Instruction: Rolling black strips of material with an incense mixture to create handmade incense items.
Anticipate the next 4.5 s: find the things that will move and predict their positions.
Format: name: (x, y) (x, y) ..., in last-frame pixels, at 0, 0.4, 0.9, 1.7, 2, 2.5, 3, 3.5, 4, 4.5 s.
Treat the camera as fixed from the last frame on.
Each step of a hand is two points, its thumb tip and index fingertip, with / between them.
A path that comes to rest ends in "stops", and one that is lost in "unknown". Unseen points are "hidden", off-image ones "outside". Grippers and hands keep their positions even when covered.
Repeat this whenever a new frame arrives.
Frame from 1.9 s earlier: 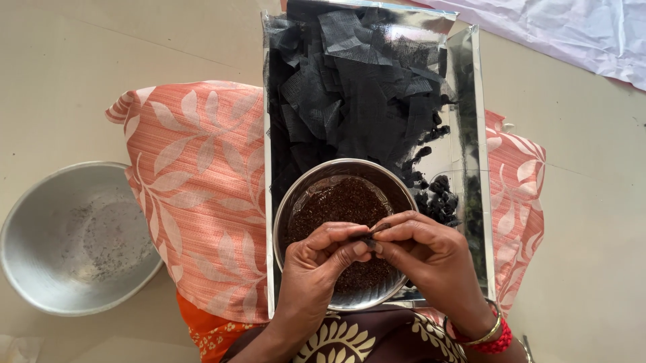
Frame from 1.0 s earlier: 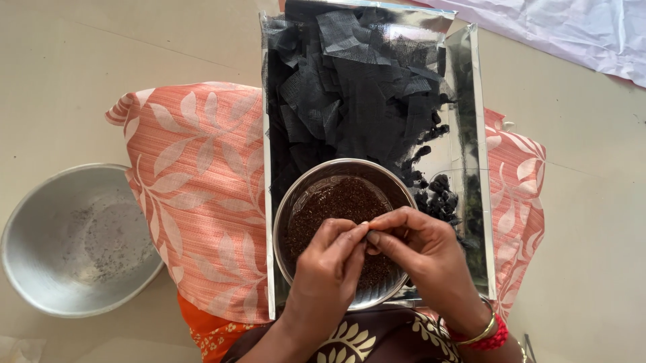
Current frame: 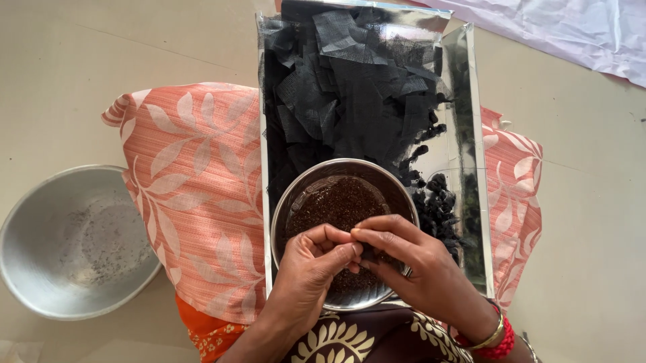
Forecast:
small black fabric incense wrap: (365, 250) (373, 253) (364, 246) (374, 270) (365, 249) (364, 267) (374, 266) (368, 258) (376, 258) (376, 260)
left hand: (353, 245)/(356, 243) (361, 250)/(367, 244) (356, 249)/(356, 247) (369, 276)/(368, 269) (354, 252)/(356, 250) (356, 272)/(359, 270) (370, 279)/(374, 272) (360, 258)/(368, 253) (366, 269)/(373, 239) (371, 267)/(377, 260)
right hand: (365, 268)/(355, 233) (377, 255)/(373, 246) (374, 250)/(369, 234) (373, 266)/(380, 276) (376, 252)/(370, 239) (371, 276)/(372, 268) (378, 262)/(388, 284) (373, 267)/(377, 261) (384, 261)/(381, 281) (384, 262)/(385, 280)

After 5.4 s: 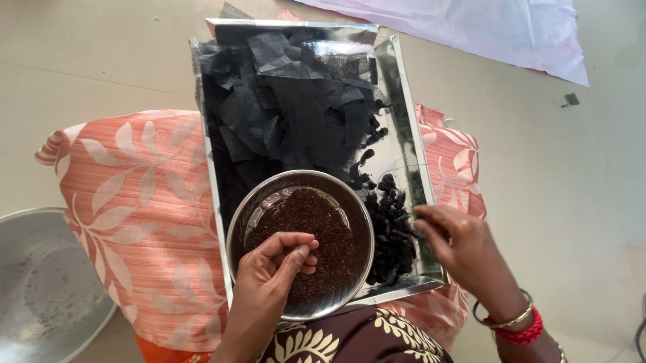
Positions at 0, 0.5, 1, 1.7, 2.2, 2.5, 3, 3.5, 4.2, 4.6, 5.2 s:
small black fabric incense wrap: hidden hidden (338, 136) (313, 232) (291, 242) (296, 247) (311, 258) (316, 259) (314, 250) stops
left hand: (306, 249)/(316, 241) (306, 246)/(318, 240) (302, 248)/(314, 246) (293, 229)/(304, 214) (269, 232)/(283, 217) (277, 239)/(290, 222) (306, 249)/(320, 233) (308, 249)/(322, 233) (295, 245)/(311, 228) (301, 245)/(316, 228) (308, 247)/(320, 231)
right hand: (414, 229)/(414, 215) (389, 170)/(385, 158) (333, 142)/(340, 131) (331, 227)/(330, 227) (320, 279)/(309, 267) (327, 261)/(324, 250) (327, 255)/(318, 243) (335, 252)/(325, 241) (346, 250)/(341, 236) (335, 245)/(329, 227) (325, 245)/(324, 237)

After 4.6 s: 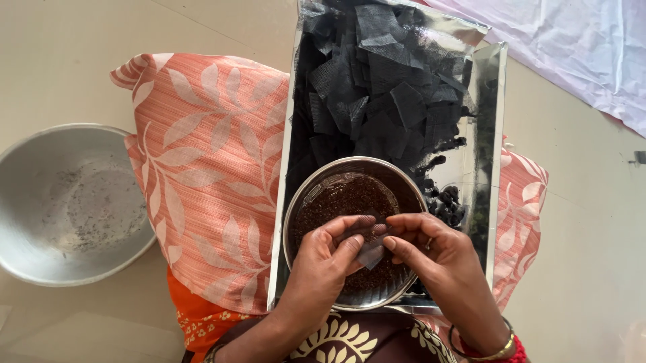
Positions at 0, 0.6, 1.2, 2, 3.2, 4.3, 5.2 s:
small black fabric incense wrap: (369, 247) (367, 246) (365, 236) (373, 234) (385, 231) (389, 239) (383, 258)
left hand: (362, 234)/(377, 221) (367, 238)/(379, 225) (356, 227)/(369, 219) (363, 241)/(370, 233) (373, 240)/(382, 231) (379, 242)/(387, 232) (376, 251)/(373, 238)
right hand: (393, 243)/(389, 224) (382, 240)/(381, 232) (376, 256)/(374, 237) (383, 247)/(384, 237) (399, 240)/(399, 230) (405, 241)/(395, 231) (388, 270)/(379, 246)

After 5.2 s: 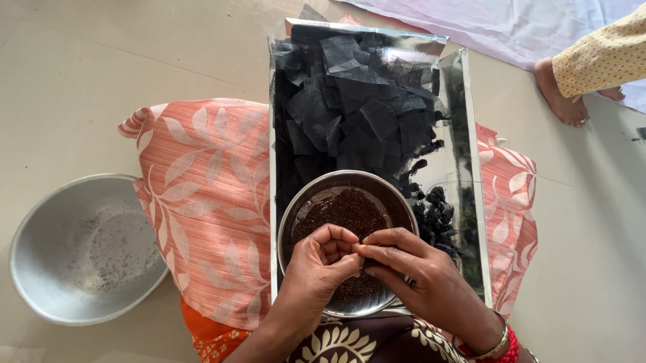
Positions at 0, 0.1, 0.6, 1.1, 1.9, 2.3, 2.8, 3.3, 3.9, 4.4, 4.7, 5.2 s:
small black fabric incense wrap: (367, 262) (368, 261) (379, 264) (366, 261) (368, 258) (367, 266) (368, 257) (377, 266) (396, 261) hidden hidden hidden
small black fabric incense wrap: hidden hidden hidden hidden hidden hidden hidden hidden hidden hidden (415, 177) (387, 209)
left hand: (362, 256)/(359, 245) (363, 256)/(364, 249) (372, 264)/(373, 254) (360, 256)/(359, 250) (358, 255)/(349, 246) (359, 263)/(352, 255) (359, 265)/(348, 251) (367, 272)/(359, 261) (388, 270)/(386, 257) (373, 244)/(379, 236) (364, 241)/(370, 231) (369, 231)/(365, 205)
right hand: (372, 273)/(360, 250) (376, 270)/(365, 250) (382, 252)/(377, 255) (371, 276)/(364, 240) (372, 267)/(370, 235) (379, 277)/(369, 258) (371, 262)/(369, 255) (385, 272)/(385, 265) (404, 265)/(405, 266) (414, 181)/(421, 170) (420, 178)/(422, 175) (401, 213)/(394, 214)

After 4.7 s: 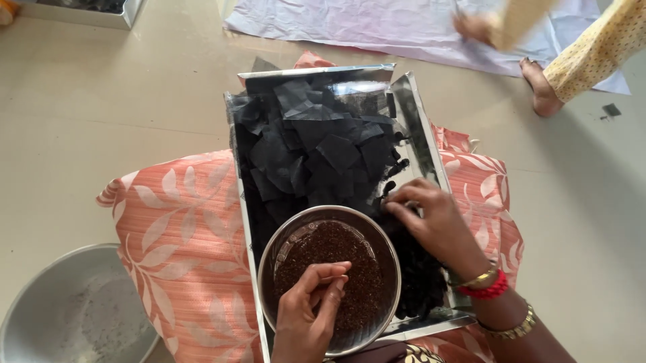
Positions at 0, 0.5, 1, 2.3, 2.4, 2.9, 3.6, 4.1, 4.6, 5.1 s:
small black fabric incense wrap: (384, 209) (356, 249) (321, 275) (335, 295) (335, 295) (341, 297) (339, 293) (348, 284) stops
left hand: (341, 283)/(347, 271) (339, 277)/(335, 248) (303, 276)/(313, 265) (331, 290)/(344, 280) (328, 288)/(342, 278) (329, 289)/(342, 281) (331, 295)/(344, 281) (337, 300)/(342, 278) (339, 294)/(344, 282) (341, 296)/(341, 284)
right hand: (388, 209)/(390, 205) (369, 252)/(364, 254) (350, 311)/(341, 290) (349, 296)/(339, 280) (355, 289)/(343, 273) (360, 302)/(348, 288) (352, 297)/(353, 294) (362, 287)/(366, 283) (354, 294)/(349, 259) (357, 294)/(350, 282)

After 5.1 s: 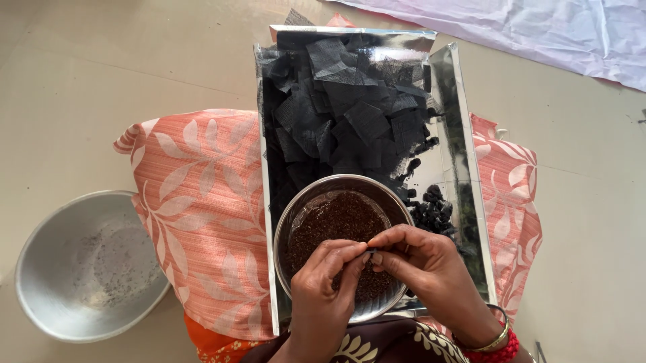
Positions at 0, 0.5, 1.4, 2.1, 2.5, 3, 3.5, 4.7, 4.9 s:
small black fabric incense wrap: (370, 252) (374, 248) (372, 264) (373, 268) (384, 269) (371, 266) (370, 269) (355, 270) (363, 276)
left hand: (364, 258)/(364, 247) (370, 260)/(374, 246) (367, 259)/(368, 254) (364, 264)/(367, 260) (379, 271)/(377, 264) (366, 265)/(360, 259) (370, 277)/(362, 267) (352, 265)/(342, 253) (357, 271)/(346, 260)
right hand: (378, 259)/(372, 247) (383, 248)/(376, 244) (379, 264)/(375, 262) (380, 275)/(372, 265) (388, 259)/(385, 256) (385, 278)/(374, 256) (374, 271)/(381, 276) (368, 286)/(354, 251) (373, 293)/(364, 268)

